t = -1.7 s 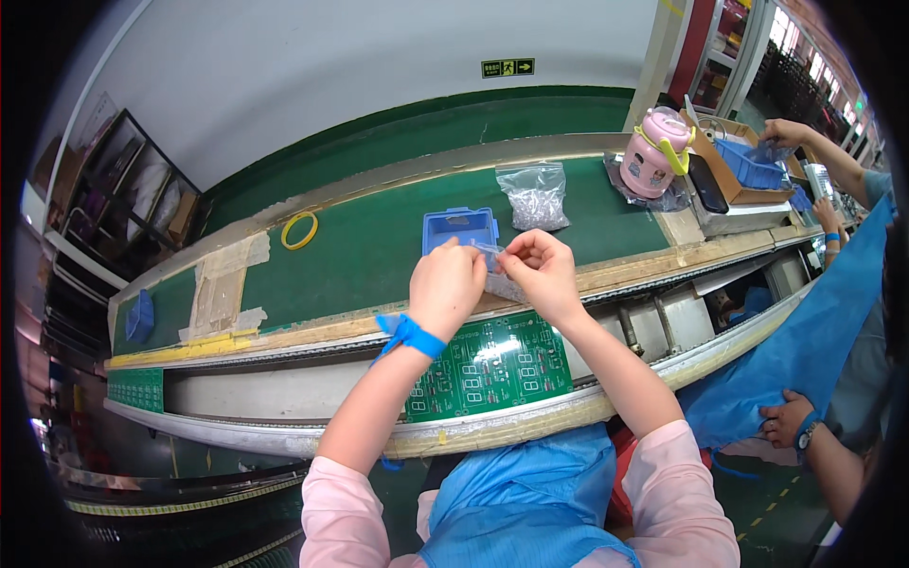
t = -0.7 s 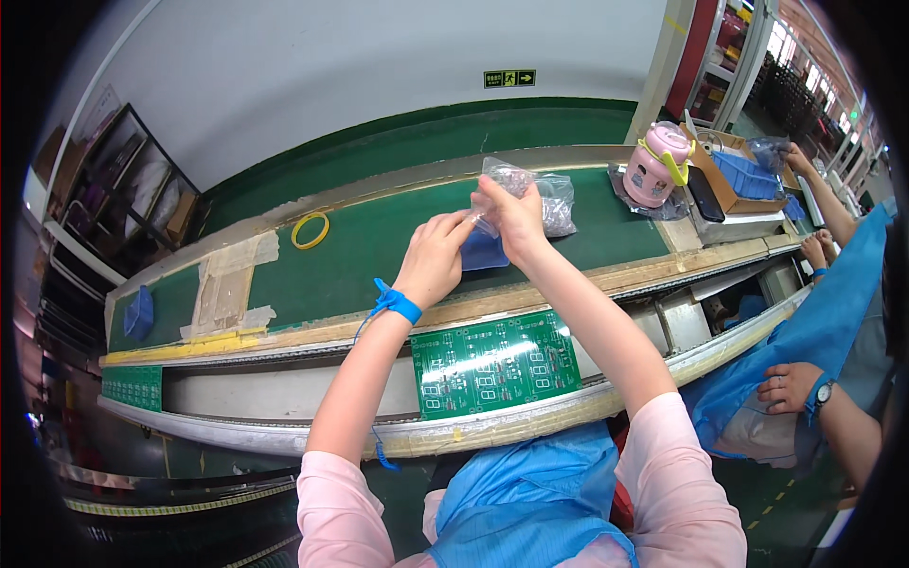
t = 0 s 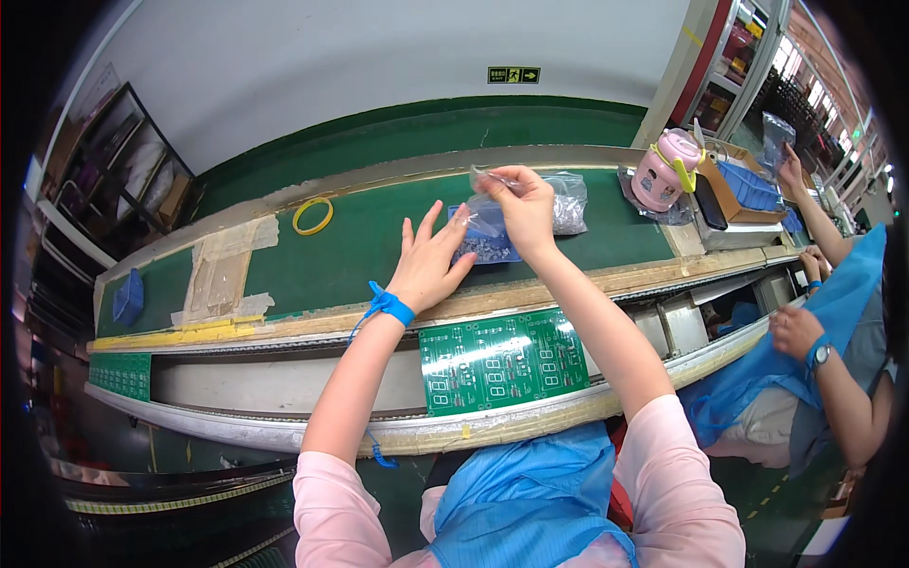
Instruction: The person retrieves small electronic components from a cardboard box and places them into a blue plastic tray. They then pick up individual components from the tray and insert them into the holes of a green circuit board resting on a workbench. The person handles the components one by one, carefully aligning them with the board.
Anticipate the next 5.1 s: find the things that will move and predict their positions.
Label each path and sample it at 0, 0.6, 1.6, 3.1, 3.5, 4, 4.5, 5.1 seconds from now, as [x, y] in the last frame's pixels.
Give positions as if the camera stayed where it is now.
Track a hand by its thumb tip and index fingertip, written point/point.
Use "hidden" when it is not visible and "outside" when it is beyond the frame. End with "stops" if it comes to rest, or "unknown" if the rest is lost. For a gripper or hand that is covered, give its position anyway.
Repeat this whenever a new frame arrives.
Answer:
small clear plastic bag: [486, 203] [505, 210] [620, 187] hidden hidden hidden hidden hidden
left hand: [470, 257]/[465, 214] [493, 219]/[477, 193] [622, 209]/[616, 192] [526, 346]/[538, 317] [466, 257]/[466, 247] [457, 238]/[458, 237] [458, 234]/[456, 233] [508, 337]/[527, 318]
right hand: [483, 180]/[488, 176] [533, 206]/[541, 190] [638, 186]/[692, 189] [591, 230]/[588, 221] [474, 243]/[469, 239] [483, 227]/[480, 225] [544, 274]/[531, 267] [554, 308]/[544, 305]

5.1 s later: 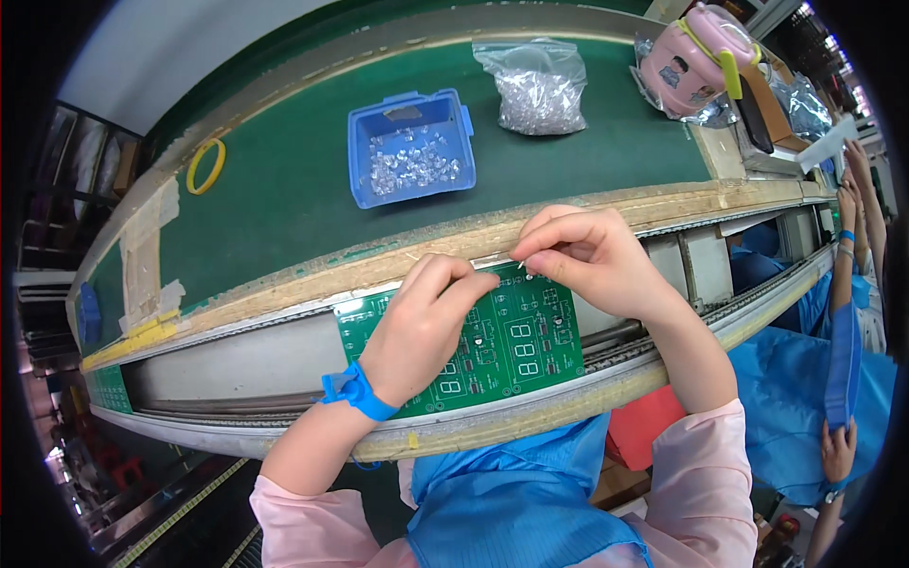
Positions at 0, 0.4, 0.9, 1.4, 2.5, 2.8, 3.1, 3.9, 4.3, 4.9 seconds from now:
clear LED: [523, 264] [526, 288] [535, 302] [519, 274] stops
clear LED: hidden hidden hidden hidden hidden [493, 277] [475, 290] [481, 289] stops
left hand: [460, 304]/[487, 278] [473, 305]/[486, 288] [474, 308]/[489, 290] [475, 307]/[488, 288] [466, 301]/[483, 282] [464, 300]/[480, 281] [459, 303]/[469, 288] [467, 300]/[467, 285] [470, 299]/[467, 291] [469, 296]/[473, 291]
right hand: [529, 264]/[513, 259] [537, 287]/[520, 263] [545, 307]/[543, 251] [539, 276]/[514, 243] [539, 272]/[513, 225] [474, 163]/[457, 146] [428, 170]/[427, 166] [500, 166]/[493, 158] [538, 210]/[521, 202] [534, 205]/[518, 196]

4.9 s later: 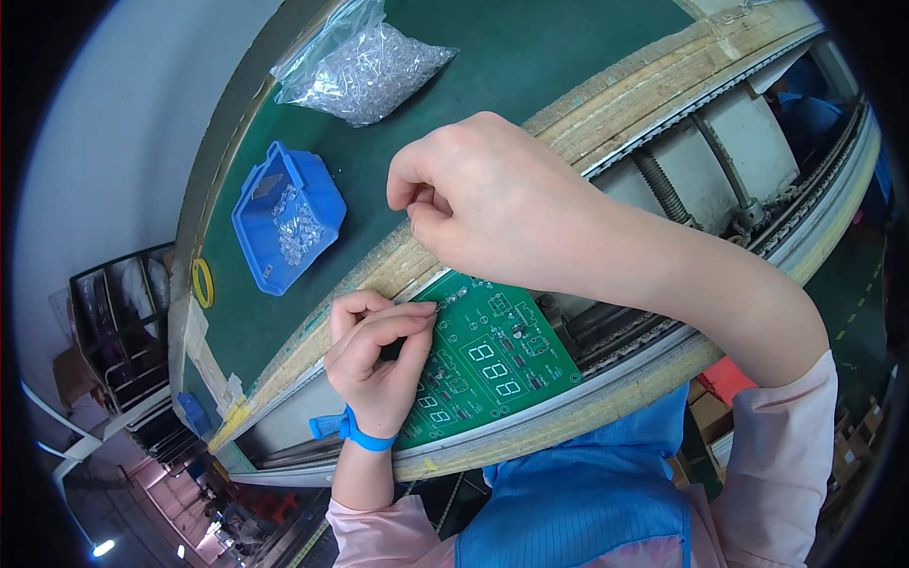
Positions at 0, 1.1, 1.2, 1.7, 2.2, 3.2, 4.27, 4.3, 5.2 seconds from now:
blue plastic tray: [288, 217] [288, 217] [288, 217] [288, 217] [288, 217] [305, 253] [297, 258] stops
clear LED: [438, 307] [439, 309] [479, 280] stops
clear LED: hidden hidden hidden [443, 251] [445, 330] [471, 275] [469, 287] stops
left hand: [431, 318]/[423, 319] [443, 320]/[427, 295] [432, 326]/[403, 287] [420, 338]/[343, 254] [334, 275]/[312, 255] [340, 295]/[320, 275] [335, 336]/[312, 313] [335, 338]/[312, 317] [392, 346]/[392, 331]
right hand: [430, 202]/[415, 196] [437, 204]/[420, 201] [437, 204]/[418, 201] [443, 245]/[430, 243] [467, 322]/[444, 320] [499, 269]/[470, 261] [461, 279]/[411, 260] [430, 268]/[382, 251] [303, 232]/[297, 224]

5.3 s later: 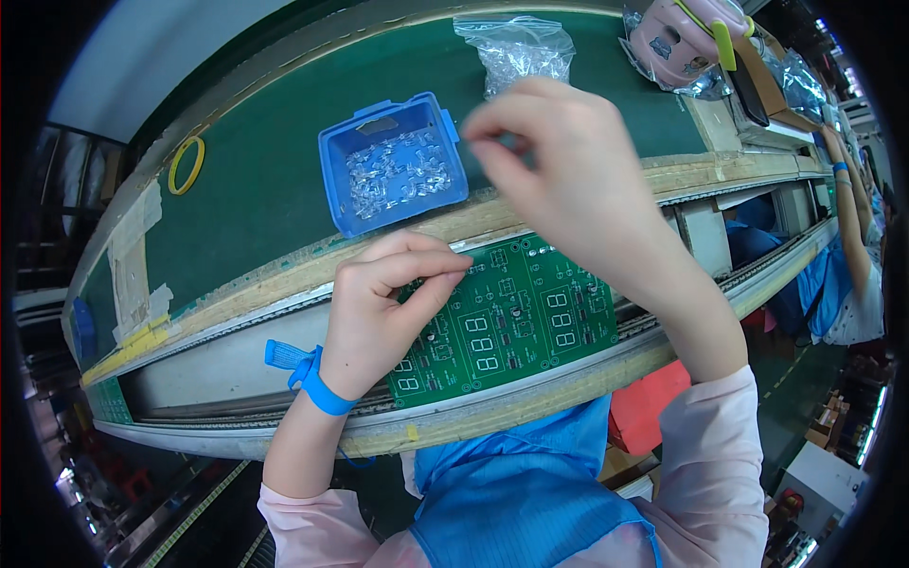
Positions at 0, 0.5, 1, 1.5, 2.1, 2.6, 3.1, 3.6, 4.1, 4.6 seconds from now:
clear LED: hidden hidden hidden hidden hidden [513, 273] [510, 282] [495, 275] [485, 262] [478, 265]
left hand: [449, 279]/[463, 265] [453, 280]/[456, 270] [460, 283]/[465, 276] [459, 282]/[463, 277] [464, 280]/[465, 265] [397, 215]/[377, 209] [397, 216]/[383, 204] [411, 215]/[387, 200] stops
right hand: [485, 151]/[478, 144] [544, 364]/[544, 358] [536, 366]/[536, 360] [538, 368]/[537, 358] [541, 366]/[532, 359] [525, 274]/[508, 262] [525, 284]/[513, 271] [513, 275]/[509, 267] [503, 261]/[488, 236] [501, 263]/[476, 234]

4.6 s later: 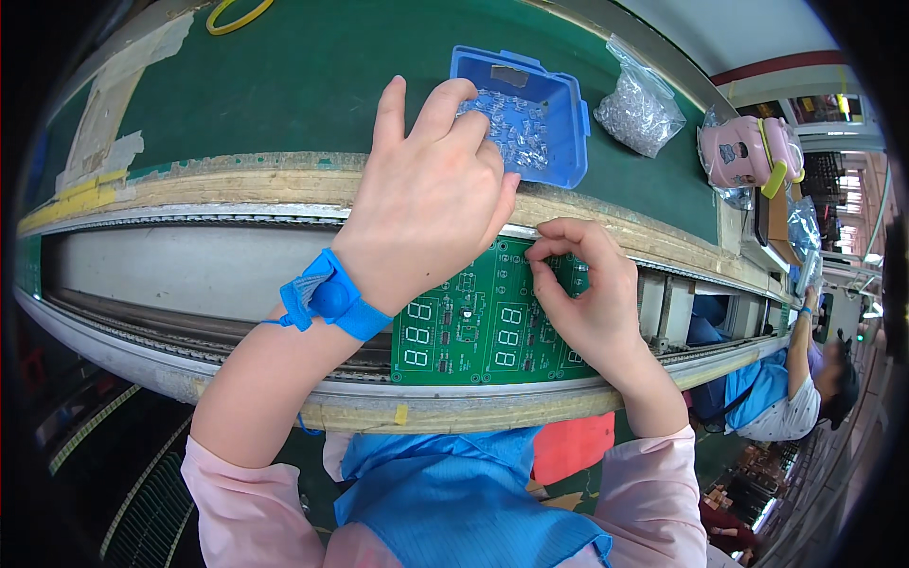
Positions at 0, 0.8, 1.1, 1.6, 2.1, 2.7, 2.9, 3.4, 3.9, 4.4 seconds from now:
clear LED: hidden hidden [506, 111] [526, 244] [523, 260] [509, 257] [503, 260] [513, 257] [518, 259] [523, 260]
left hand: [497, 179]/[478, 155] [481, 171]/[488, 138] [476, 140]/[493, 121] [490, 241]/[509, 228] [482, 263]/[503, 252] [476, 259]/[491, 243] [468, 259]/[484, 248] [478, 259]/[499, 248] [487, 264]/[509, 249] [478, 201]/[500, 174]
right hand: [546, 265]/[546, 229] [583, 130]/[571, 101] [507, 126]/[500, 122] [476, 134]/[470, 129] [511, 117]/[503, 109] [551, 360]/[533, 365] [548, 365]/[533, 367] [546, 366]/[547, 364] [550, 360]/[539, 366] [559, 327]/[541, 326]

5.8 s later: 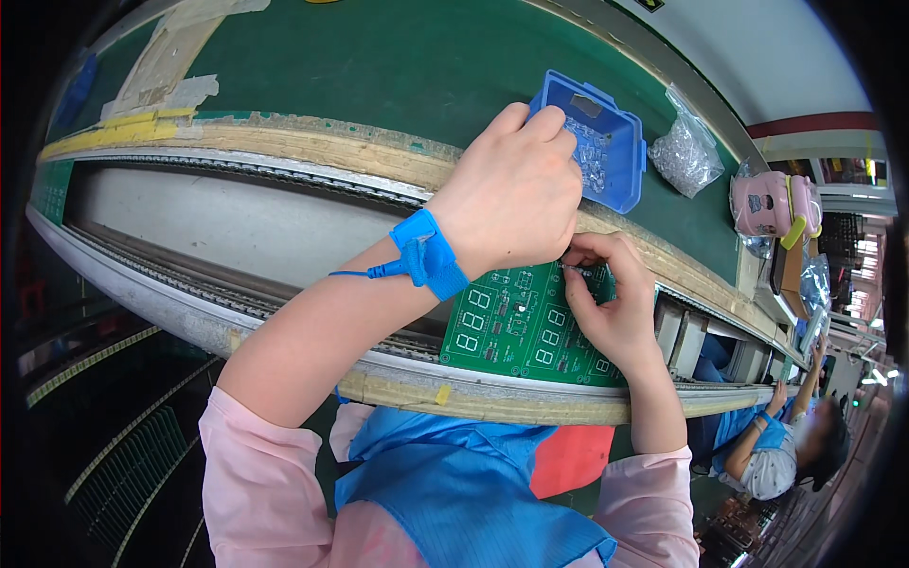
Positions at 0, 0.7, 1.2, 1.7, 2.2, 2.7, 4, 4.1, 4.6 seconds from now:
clear LED: hidden hidden hidden hidden hidden hidden [569, 270] [566, 257] [542, 238]
left hand: [550, 202]/[542, 186] [556, 202]/[561, 179] [554, 202]/[561, 178] [550, 192]/[563, 176] [553, 176]/[578, 155] [571, 178]/[567, 165] [610, 139]/[590, 124] [606, 150]/[593, 138] [502, 240]/[510, 226]
right hand: [574, 273]/[574, 241] [571, 272]/[579, 229] [575, 270]/[577, 239] [612, 232]/[611, 202] [582, 149]/[577, 146] [630, 196]/[619, 187] [576, 271]/[567, 258] [572, 258]/[564, 247] [551, 246]/[549, 236]

